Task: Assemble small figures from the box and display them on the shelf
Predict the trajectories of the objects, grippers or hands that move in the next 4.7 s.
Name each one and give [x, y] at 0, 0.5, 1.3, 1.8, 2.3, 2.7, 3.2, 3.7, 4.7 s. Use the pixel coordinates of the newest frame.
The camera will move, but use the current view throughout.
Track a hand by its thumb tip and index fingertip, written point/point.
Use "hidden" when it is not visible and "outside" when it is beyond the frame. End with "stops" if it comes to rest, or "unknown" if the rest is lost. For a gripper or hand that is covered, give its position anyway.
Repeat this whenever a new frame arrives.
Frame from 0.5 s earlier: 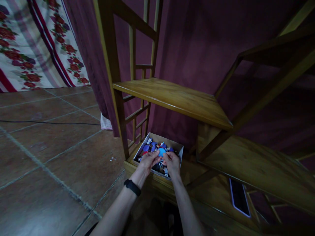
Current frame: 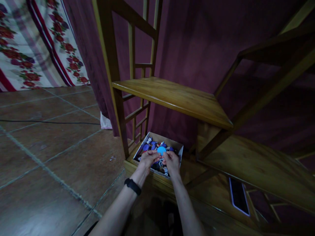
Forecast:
left hand: [162, 154]/[160, 153] [161, 153]/[160, 153] [163, 153]/[159, 152] [161, 151]/[159, 152] [161, 151]/[161, 149] [161, 152]/[161, 145] [163, 152]/[161, 145] [161, 150]/[161, 145] [163, 153]/[159, 147]
right hand: [164, 153]/[163, 155] [165, 152]/[165, 150] [165, 152]/[167, 153] [167, 152]/[166, 150] [169, 151]/[170, 150] [165, 153]/[167, 147] [166, 152]/[168, 149] stops

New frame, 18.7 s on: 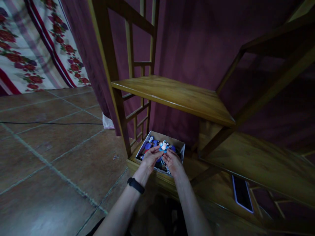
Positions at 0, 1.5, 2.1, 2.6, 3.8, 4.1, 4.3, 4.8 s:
left hand: [164, 153]/[161, 147] [160, 148]/[161, 149] [162, 149]/[163, 153] [161, 149]/[163, 153] [163, 154]/[162, 146] [163, 152]/[163, 147] [162, 150]/[162, 147] [161, 150]/[160, 148]

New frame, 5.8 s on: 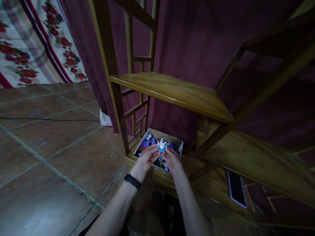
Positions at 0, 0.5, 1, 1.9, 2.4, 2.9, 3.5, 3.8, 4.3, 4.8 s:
small figurine with blue round base: [162, 146] [163, 146] [165, 146] [179, 203] [181, 219] [178, 223] [175, 214] [173, 219] [176, 212] [174, 211]
left hand: [159, 148]/[158, 146] [163, 150]/[161, 145] [166, 153]/[165, 146] [178, 227]/[179, 205] outside/[178, 219] outside/[175, 224] [171, 234]/[171, 213] outside/[171, 216] [178, 230]/[173, 210] [172, 214]/[170, 209]
right hand: [166, 148]/[167, 148] [167, 148]/[168, 147] [168, 148]/[169, 147] [180, 205]/[182, 198] [179, 220]/[180, 203] [176, 222]/[178, 205] [176, 221]/[177, 211] [176, 223]/[176, 214] [179, 217]/[180, 212] [180, 215]/[180, 210]

